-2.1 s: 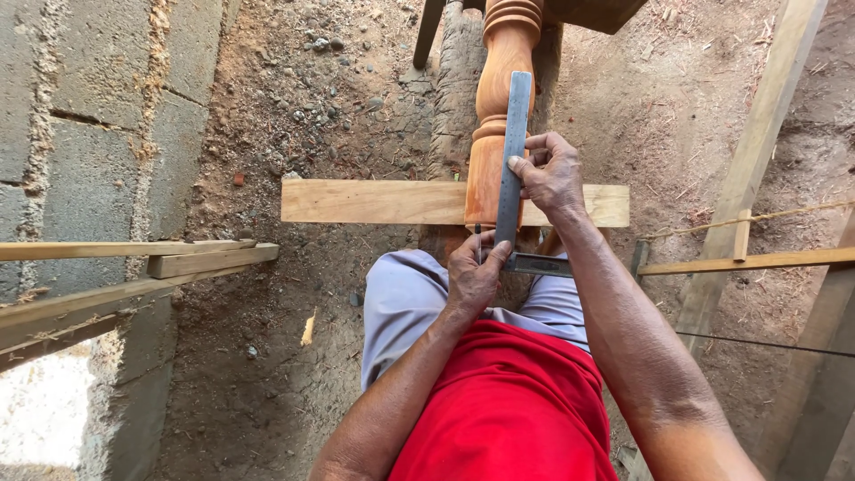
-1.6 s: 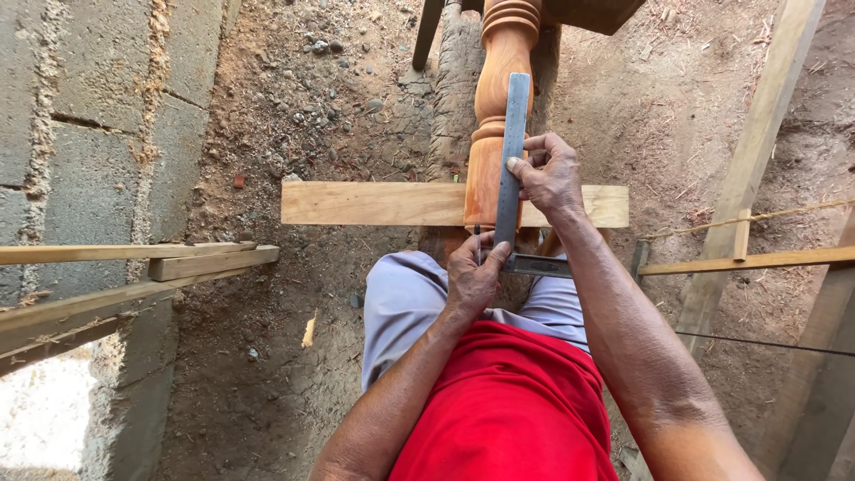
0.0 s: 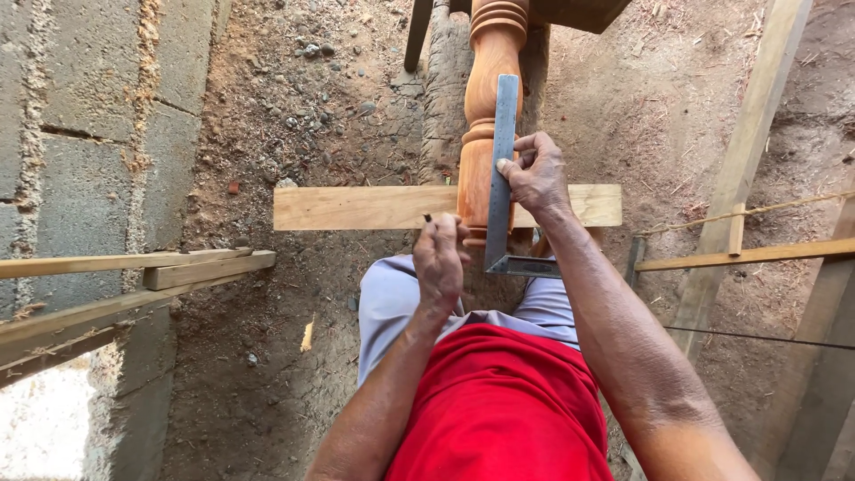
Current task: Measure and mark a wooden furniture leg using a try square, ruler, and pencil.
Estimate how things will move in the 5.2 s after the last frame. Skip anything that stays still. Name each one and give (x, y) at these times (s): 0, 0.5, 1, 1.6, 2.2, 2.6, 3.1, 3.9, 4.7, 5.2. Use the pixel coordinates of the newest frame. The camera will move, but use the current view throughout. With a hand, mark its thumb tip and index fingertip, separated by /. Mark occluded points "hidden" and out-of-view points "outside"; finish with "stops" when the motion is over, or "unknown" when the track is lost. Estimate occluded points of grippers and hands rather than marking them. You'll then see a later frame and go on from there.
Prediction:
metal try square: (500, 194) (500, 196) (499, 196) (498, 196) (496, 194) (497, 194) (500, 195) (524, 204) (530, 210) (523, 200)
pencil: (430, 223) (461, 165) (465, 161) (471, 160) (473, 205) (473, 245) (447, 232) (463, 224) (465, 216) (473, 214)
left hand: (442, 219)/(460, 223) (483, 157)/(479, 152) (485, 153)/(482, 152) (489, 154)/(484, 149) (488, 200)/(486, 200) (487, 238)/(486, 233) (465, 218)/(463, 215) (509, 243)/(453, 206) (511, 239)/(470, 211) (518, 236)/(470, 206)
right hand: (501, 161)/(513, 151) (499, 162)/(513, 151) (498, 164)/(512, 153) (498, 165)/(513, 153) (498, 164)/(514, 152) (500, 164)/(514, 151) (502, 165)/(515, 153) (530, 172)/(534, 165) (541, 178)/(544, 172) (531, 173)/(535, 165)

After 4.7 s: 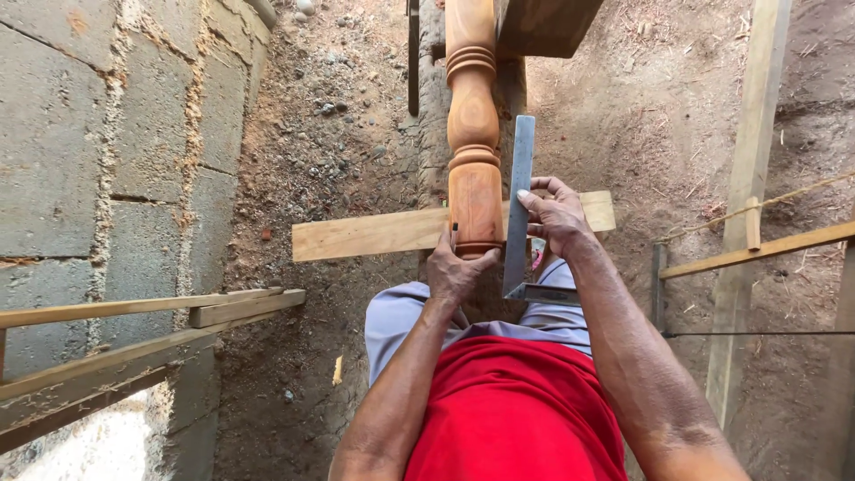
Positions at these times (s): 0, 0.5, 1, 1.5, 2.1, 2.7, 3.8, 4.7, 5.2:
metal try square: (517, 223) (509, 214) (489, 212) stops
pencil: (454, 235) (463, 232) (457, 264) stops
left hand: (498, 252)/(460, 230) (505, 248)/(461, 226) (477, 261)/(481, 260) (485, 256)/(487, 249) stops
right hand: (523, 193)/(527, 186) (512, 189)/(516, 181) (489, 180)/(494, 174) stops

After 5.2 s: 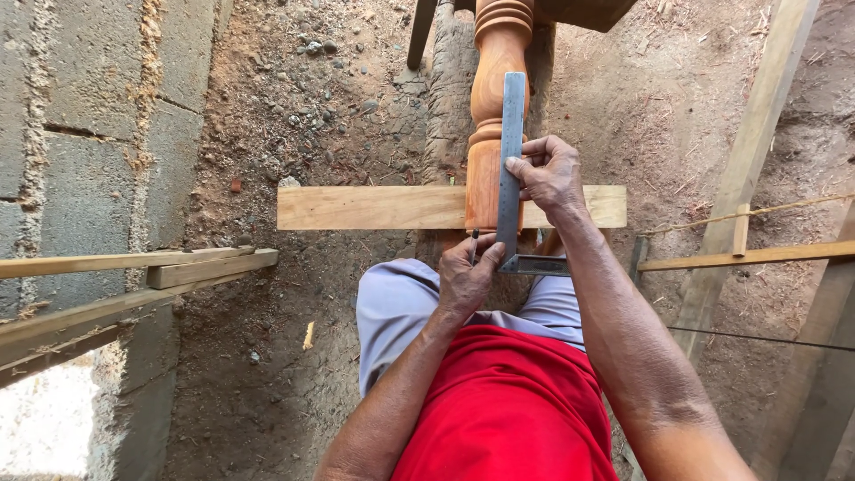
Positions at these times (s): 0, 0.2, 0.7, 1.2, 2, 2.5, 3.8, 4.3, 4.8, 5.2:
pencil: (474, 246) (474, 245) (474, 246) (474, 245) (467, 247) (437, 196) (468, 159) (474, 156) (476, 202) (479, 241)
left hand: (502, 246)/(504, 236) (501, 245)/(503, 236) (500, 245)/(502, 237) (501, 245)/(503, 235) (497, 245)/(495, 237) (427, 181)/(458, 192) (488, 151)/(484, 149) (494, 150)/(491, 146) (490, 199)/(491, 201) (497, 237)/(492, 232)

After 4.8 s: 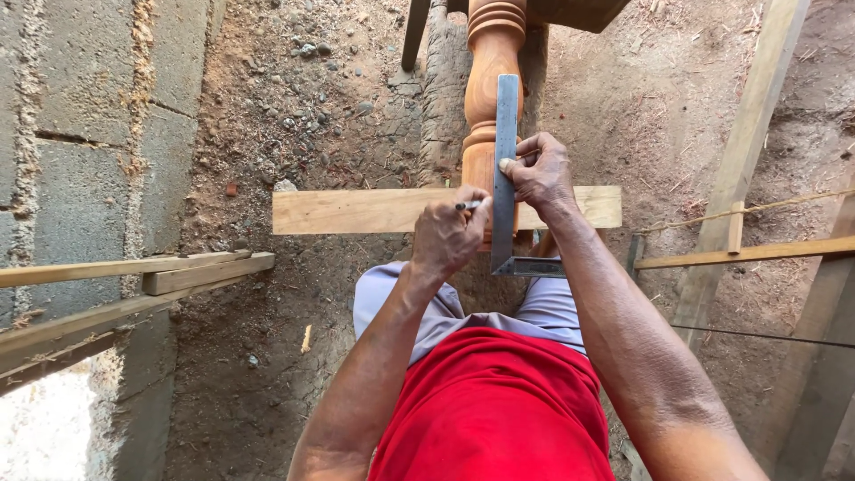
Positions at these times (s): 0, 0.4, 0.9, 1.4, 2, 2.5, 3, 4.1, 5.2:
metal try square: (504, 194) (505, 194) (507, 194) (557, 219) (662, 325) (648, 269) (638, 279) (608, 223) (555, 229)
pencil: (470, 204) (474, 244) (434, 252) (404, 241) (409, 240) (478, 230) (475, 212) (451, 227) (446, 217)
turned wooden furniture leg: (492, 94) (492, 94) (492, 94) (492, 94) (492, 94) (494, 84) (472, 88) (461, 92) (455, 86)
left hand: (484, 201)/(485, 202) (491, 239)/(486, 234) (442, 241)/(448, 252) (416, 237)/(421, 230) (438, 244)/(429, 237) (530, 255)/(469, 203) (530, 233)/(484, 191) (498, 236)/(456, 199) (489, 248)/(443, 200)
right hand: (504, 160)/(516, 155) (504, 160)/(516, 154) (506, 162)/(518, 154) (564, 189)/(566, 182) (672, 280)/(655, 278) (642, 268)/(634, 276) (627, 274)/(619, 281) (581, 215)/(595, 208) (531, 243)/(534, 191)

